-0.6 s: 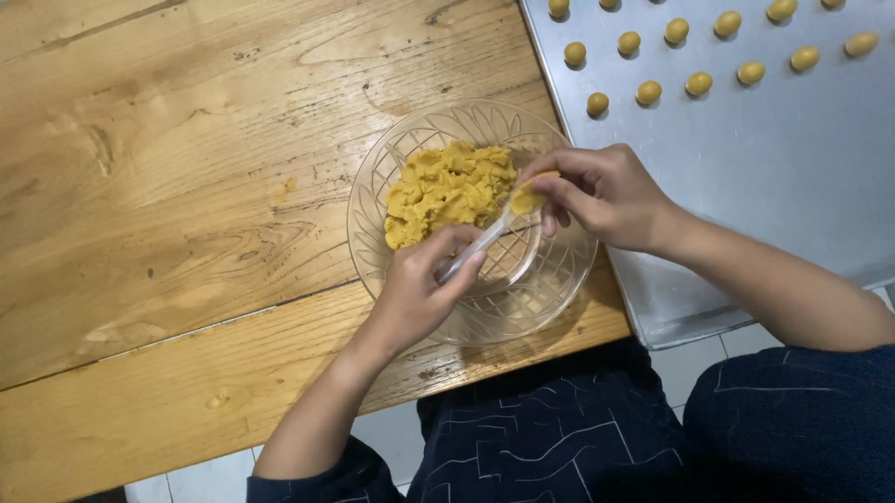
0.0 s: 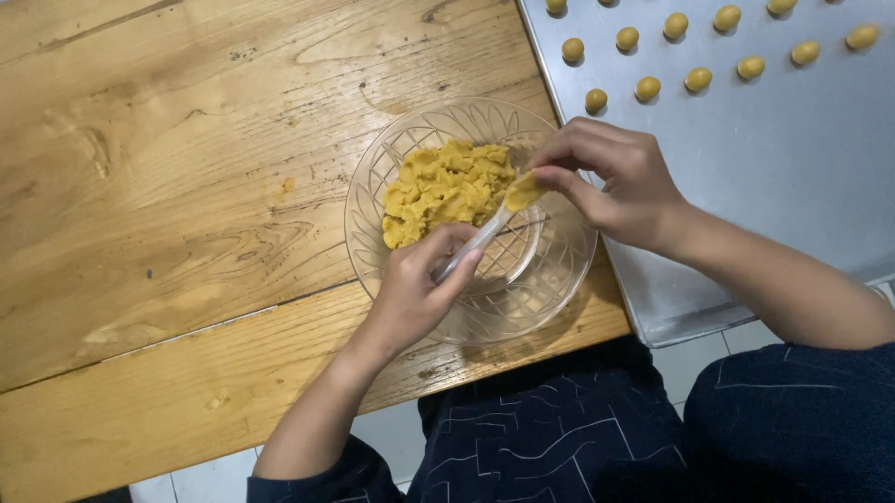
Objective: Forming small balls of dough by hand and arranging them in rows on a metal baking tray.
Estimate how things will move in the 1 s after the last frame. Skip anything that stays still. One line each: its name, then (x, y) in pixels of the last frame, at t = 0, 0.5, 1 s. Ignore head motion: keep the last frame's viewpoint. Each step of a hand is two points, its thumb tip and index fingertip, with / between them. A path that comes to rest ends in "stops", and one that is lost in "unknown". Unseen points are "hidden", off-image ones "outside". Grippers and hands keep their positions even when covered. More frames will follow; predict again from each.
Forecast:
right hand: (534, 169)/(526, 164) (543, 134)/(523, 142) (504, 215)/(510, 167)

